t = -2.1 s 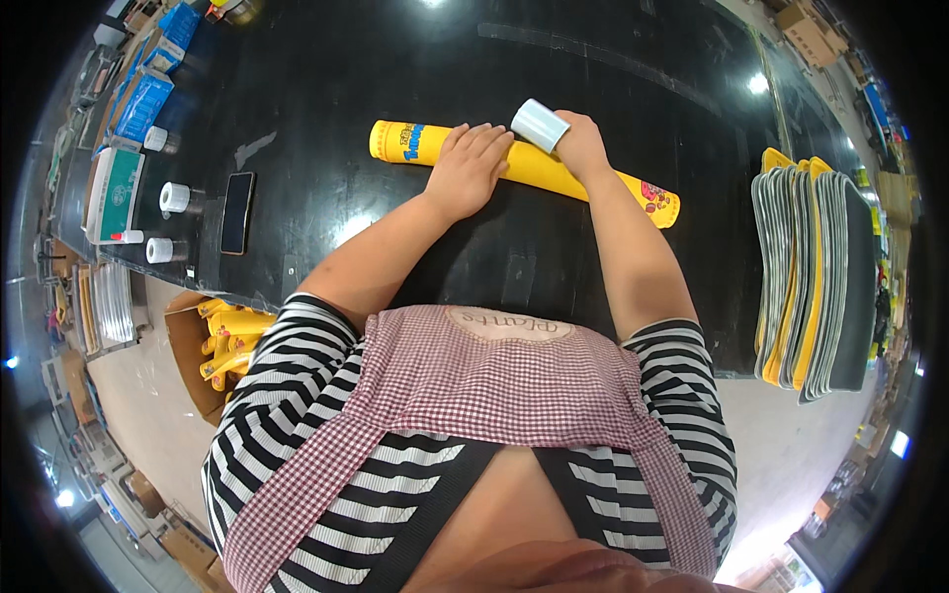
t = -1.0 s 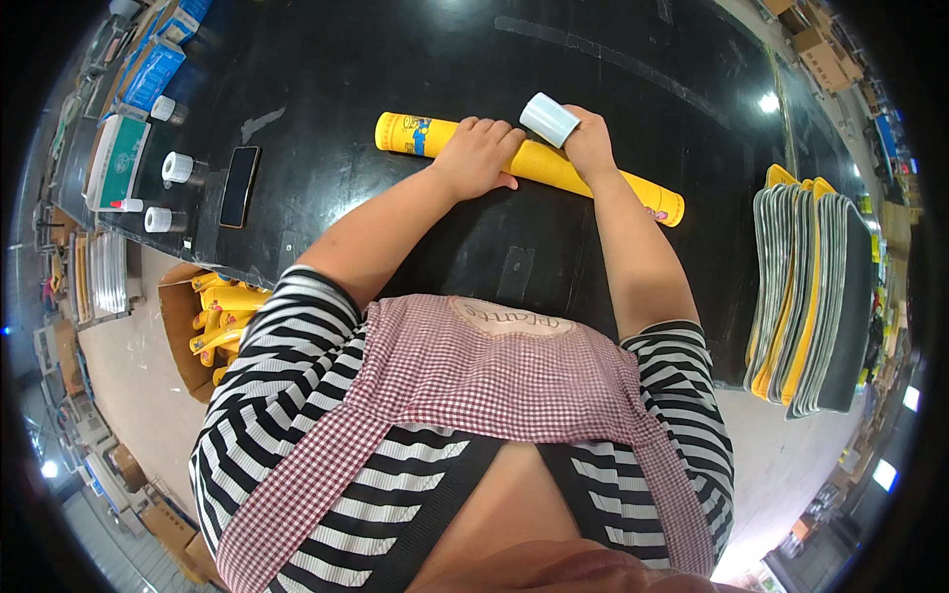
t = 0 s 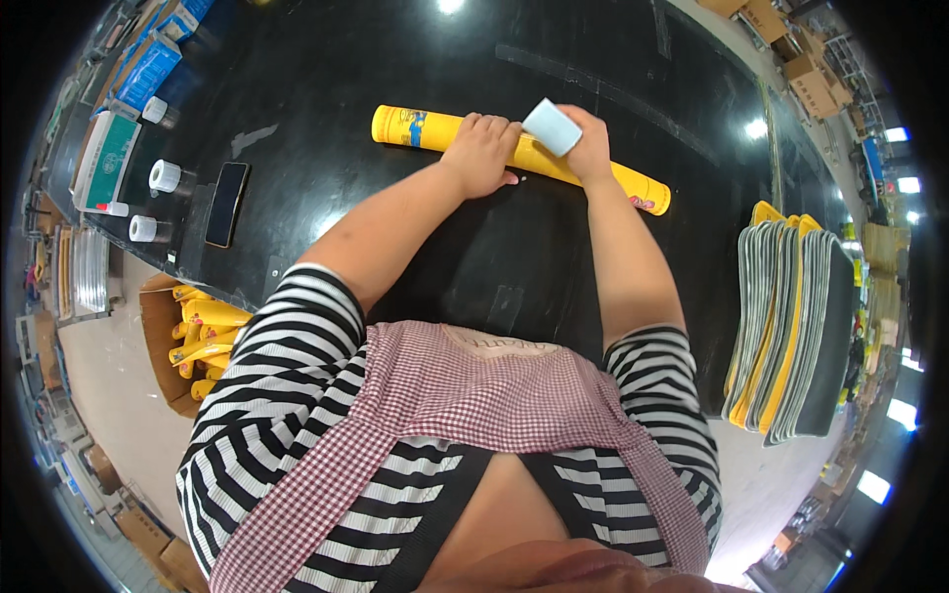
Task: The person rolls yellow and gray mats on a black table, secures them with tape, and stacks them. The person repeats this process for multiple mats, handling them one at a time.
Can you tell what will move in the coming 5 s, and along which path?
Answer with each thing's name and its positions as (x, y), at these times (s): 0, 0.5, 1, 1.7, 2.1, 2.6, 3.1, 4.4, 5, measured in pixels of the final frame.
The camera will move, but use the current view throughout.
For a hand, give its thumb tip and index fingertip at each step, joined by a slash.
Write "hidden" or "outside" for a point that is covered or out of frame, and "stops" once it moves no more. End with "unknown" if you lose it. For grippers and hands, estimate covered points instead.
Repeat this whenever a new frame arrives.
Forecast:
rolled yellow mat: (523, 151) (486, 153) (180, 283) hidden hidden hidden hidden hidden hidden
roll of clear tape: (552, 127) (573, 309) (645, 324) (671, 325) (692, 350) stops
stack of yellow and gray mats: (820, 332) (820, 332) (820, 332) (820, 332) (820, 332) (820, 332) (815, 350) (795, 352) (804, 327)
left hand: (516, 176)/(518, 127) (506, 173)/(471, 152) (188, 263)/(166, 277) (380, 265)/(378, 242) (414, 282)/(422, 268) (412, 272)/(419, 257) (409, 270)/(416, 252) (750, 366)/(730, 383) (778, 411)/(778, 392)
right hand: (544, 130)/(543, 114) (581, 291)/(582, 265) (670, 306)/(661, 301) (689, 311)/(678, 308) (694, 340)/(683, 342) (758, 441)/(752, 437) (787, 422)/(784, 414) (819, 413)/(813, 407) (887, 359)/(886, 357)

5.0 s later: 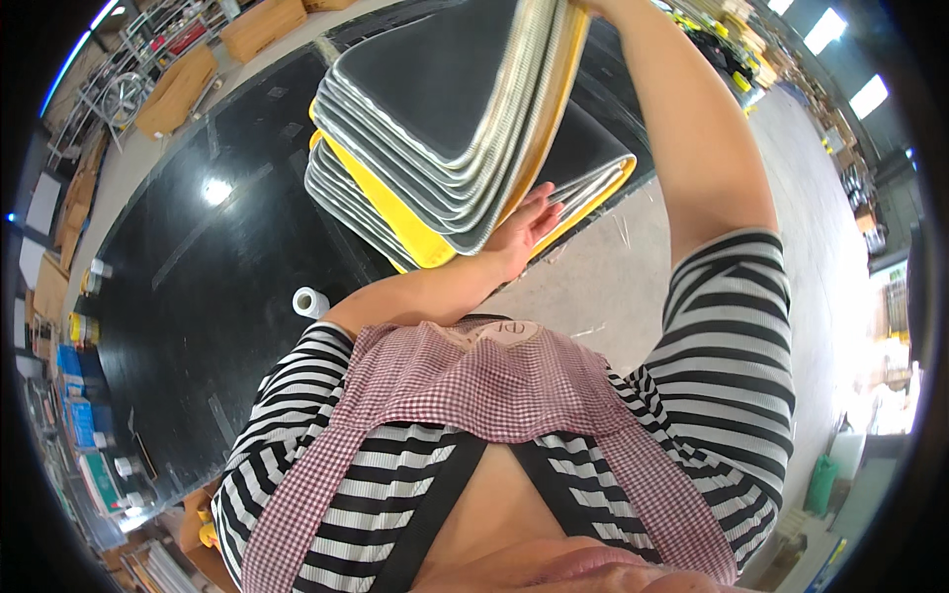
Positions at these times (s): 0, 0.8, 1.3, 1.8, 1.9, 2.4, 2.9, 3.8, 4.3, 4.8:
stack of yellow and gray mats: (452, 111) (481, 123) (404, 175) (204, 218) (171, 261) (191, 361) (189, 368) (169, 344) (185, 337) (188, 323)
left hand: (540, 193)/(537, 177) (360, 137)/(392, 140) (336, 226)/(340, 195) (159, 377)/(144, 328) (140, 395)/(126, 362) (226, 402)/(227, 393) (228, 431)/(237, 430) (235, 438)/(242, 438) (224, 432)/(228, 429) (239, 425)/(248, 428)
right hand: outside (573, 84)/(577, 103) (589, 152)/(602, 123) (270, 101)/(314, 55) (185, 162)/(217, 117) (231, 369)/(205, 350) (247, 374)/(213, 365) (229, 401)/(217, 379) (275, 332)/(285, 307) (319, 289)/(326, 265)

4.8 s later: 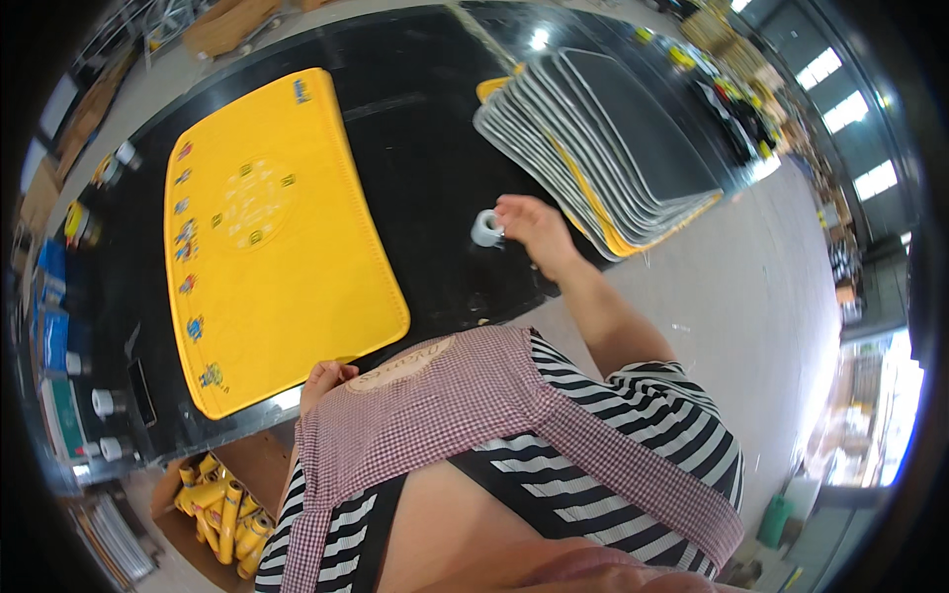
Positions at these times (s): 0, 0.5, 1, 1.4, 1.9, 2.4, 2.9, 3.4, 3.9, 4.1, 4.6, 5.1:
stack of yellow and gray mats: (615, 141) (615, 141) (620, 152) (611, 147) (616, 144) (599, 148) (628, 144) (600, 116) (254, 187) (282, 247) (254, 275) (250, 256)
left hand: (332, 361)/(343, 365) (492, 258)/(493, 259) (576, 250)/(582, 258) (635, 268)/(639, 259) (569, 202)/(579, 199) (541, 136)/(558, 160) (617, 185)/(595, 165) (604, 230)/(562, 178) (324, 315)/(290, 293) (338, 310)/(324, 303) (274, 368)/(267, 374) (262, 350)/(226, 347)
right hand: (500, 219)/(499, 201) (703, 206)/(692, 211) (697, 169)/(694, 172) (705, 92)/(699, 87) (712, 176)/(681, 179) (652, 125)/(644, 146) (683, 146)/(677, 132) (687, 116)/(675, 81) (251, 83)/(244, 68) (269, 180)/(262, 143) (348, 367)/(277, 313) (302, 338)/(263, 305)

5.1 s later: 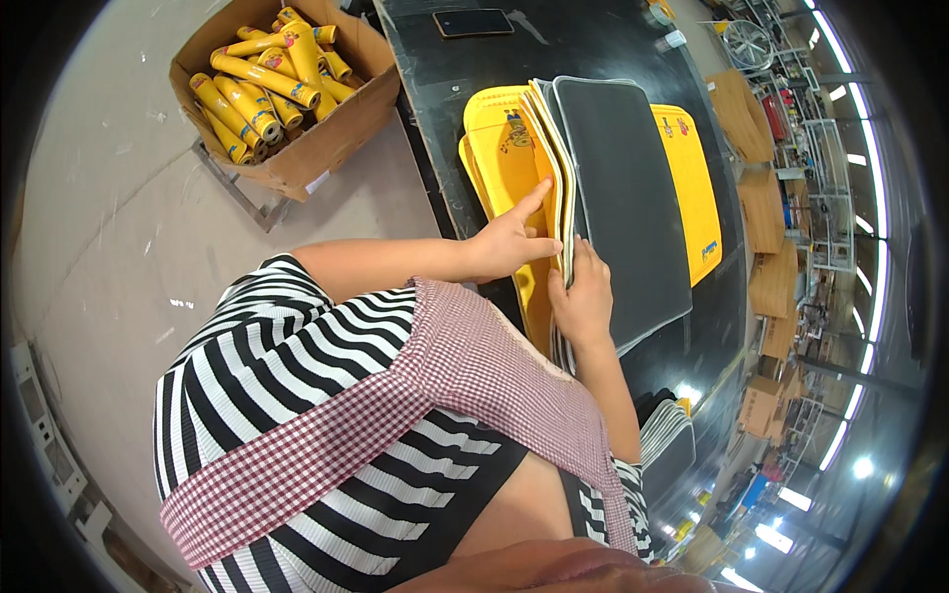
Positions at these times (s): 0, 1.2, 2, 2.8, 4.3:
stack of yellow and gray mats: (608, 215) (648, 225) (624, 229) (639, 218) (622, 249)
left hand: (560, 249)/(546, 184) (539, 113)/(538, 81) (524, 107)/(502, 95) (509, 145)/(510, 97) (545, 310)/(601, 276)
right hand: (547, 275)/(580, 238) (618, 315)/(646, 312) (605, 303)/(597, 301) (599, 337)/(599, 334) (682, 291)/(675, 278)

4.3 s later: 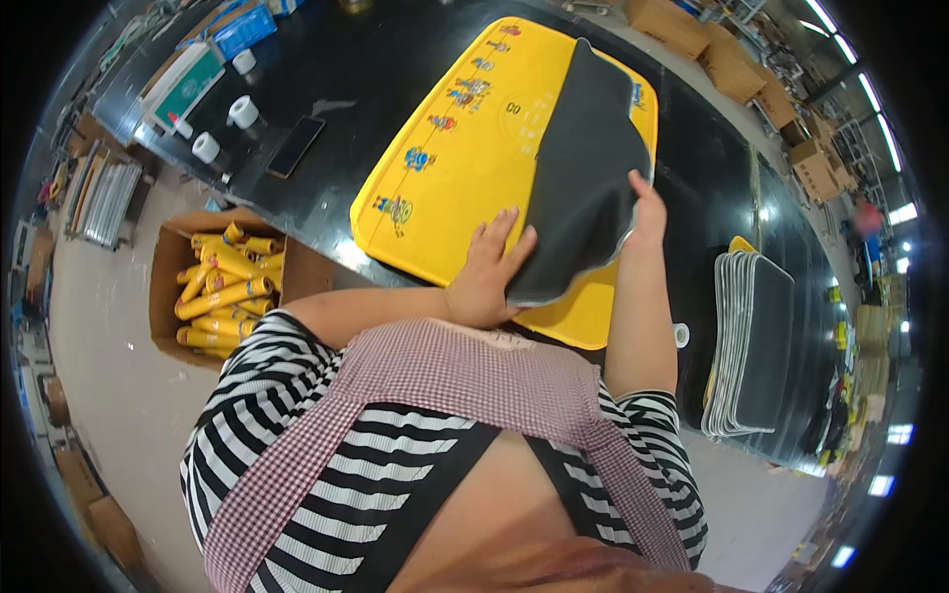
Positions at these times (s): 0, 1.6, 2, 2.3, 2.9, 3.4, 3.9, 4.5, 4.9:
yellow mat with gray backing: (549, 185) (568, 118) outside (559, 114) (534, 161) (532, 163) (535, 146) (522, 170) (518, 178)
right hand: (632, 173)/(620, 166) (740, 20)/(730, 15) (793, 31)/(780, 22) (651, 174)/(647, 168) (597, 303)/(599, 285) (596, 323)/(583, 306) (555, 257)/(561, 234) (527, 291)/(529, 268) (523, 301)/(523, 284)

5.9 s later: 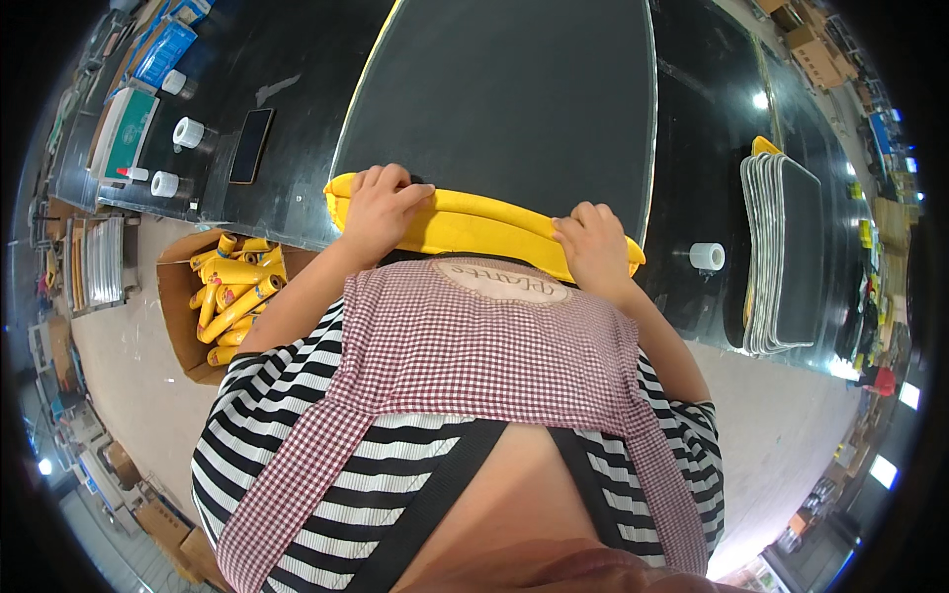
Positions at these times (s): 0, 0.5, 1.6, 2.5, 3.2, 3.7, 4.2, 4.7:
yellow mat with gray backing: (504, 101) (510, 99) (535, 86) (531, 84) (512, 52) (501, 8) (520, 16) (499, 123)
left hand: (416, 201)/(428, 189) (405, 185)/(408, 175) (366, 183)/(363, 177) (404, 191)/(398, 143) (467, 93)/(466, 78) (522, 51)/(500, 19) (505, 64)/(488, 39) (462, 218)/(460, 178)
right hand: (563, 236)/(556, 221) (590, 237)/(579, 220) (562, 243)/(565, 233) (554, 235)/(579, 186) (579, 181)/(602, 142) (601, 81)/(612, 52) (581, 84)/(596, 68) (568, 236)/(583, 204)

